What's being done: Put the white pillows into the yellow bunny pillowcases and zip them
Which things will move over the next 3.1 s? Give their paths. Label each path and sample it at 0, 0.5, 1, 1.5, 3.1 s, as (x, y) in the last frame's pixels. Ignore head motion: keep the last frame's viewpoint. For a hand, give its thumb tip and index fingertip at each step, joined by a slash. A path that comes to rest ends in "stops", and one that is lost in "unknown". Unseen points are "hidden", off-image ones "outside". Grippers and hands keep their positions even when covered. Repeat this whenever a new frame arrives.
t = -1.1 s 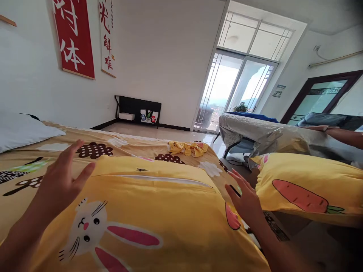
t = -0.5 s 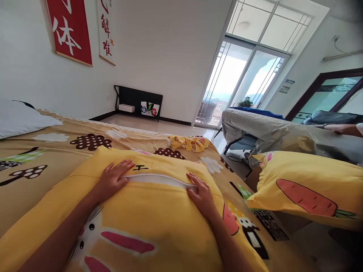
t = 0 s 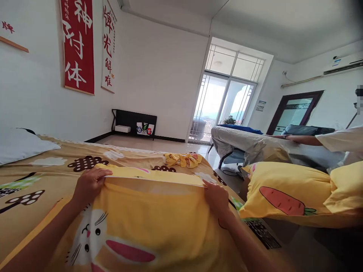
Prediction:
pillow in yellow bunny pillowcase: (149, 215) (147, 199) (145, 196) (152, 195) (143, 192)
left hand: (103, 177)/(110, 176) (110, 170)/(120, 163) (114, 175)/(117, 170) unknown
right hand: (208, 188)/(203, 182) (190, 179)/(182, 173) (189, 184)/(183, 176) (195, 182)/(191, 182) (190, 184)/(189, 184)

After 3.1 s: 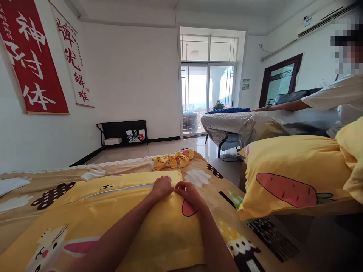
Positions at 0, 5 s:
pillow in yellow bunny pillowcase: (116, 218) (96, 170)
left hand: (169, 186)/(169, 187) (91, 206)/(98, 206)

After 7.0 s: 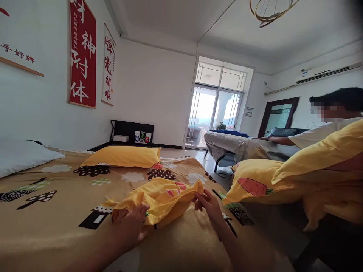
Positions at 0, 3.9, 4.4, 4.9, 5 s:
yellow bunny pillowcase: (159, 200) (149, 217) (148, 211) (146, 219) (146, 219)
left hand: (145, 228)/(149, 209) (102, 197)/(99, 191) (70, 216)/(62, 224) unknown
right hand: (195, 193)/(194, 194) (193, 197)/(193, 194) (216, 207)/(213, 201) (219, 214)/(216, 208) (193, 201)/(192, 192)

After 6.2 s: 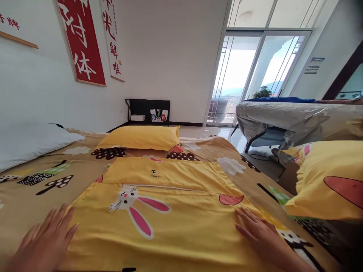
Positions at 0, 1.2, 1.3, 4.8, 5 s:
white pillow: (30, 145) (30, 145) (30, 145) (30, 166) (55, 162)
right hand: (228, 223)/(226, 205) (173, 168)/(173, 164) (185, 168)/(186, 165) unknown

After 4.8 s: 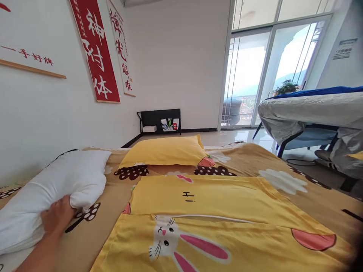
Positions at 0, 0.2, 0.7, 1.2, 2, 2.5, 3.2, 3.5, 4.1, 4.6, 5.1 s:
yellow bunny pillowcase: (210, 230) (210, 230) (210, 230) (210, 230) (210, 230) (210, 230) (210, 230) (210, 230) (195, 254) (152, 245) (150, 252)
white pillow: (57, 190) (76, 189) (152, 181) (326, 164) outside (360, 206) (321, 173) outside outside (315, 255) (315, 253)

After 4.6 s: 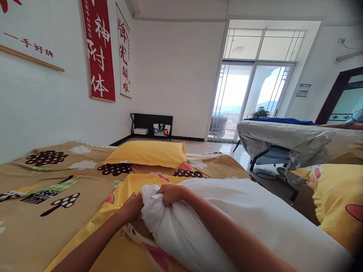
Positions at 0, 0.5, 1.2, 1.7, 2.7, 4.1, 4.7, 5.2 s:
yellow bunny pillowcase: (125, 230) (125, 233) outside (135, 256) outside (139, 242) outside outside
white pillow: (233, 223) (233, 222) (242, 233) (245, 231) (248, 232) (237, 255) (251, 261) (266, 264)
left hand: (140, 211)/(147, 208) (146, 187)/(149, 184) (137, 228)/(143, 223) outside/(154, 255) (154, 247)/(145, 247) outside (149, 176)/(147, 171) (149, 171)/(148, 171)
right hand: (169, 206)/(160, 205) (163, 213)/(153, 211) (154, 213)/(153, 200) (168, 249)/(154, 230) (243, 249)/(214, 218) (194, 192)/(187, 176) (185, 197)/(187, 184) (186, 210)/(177, 199)

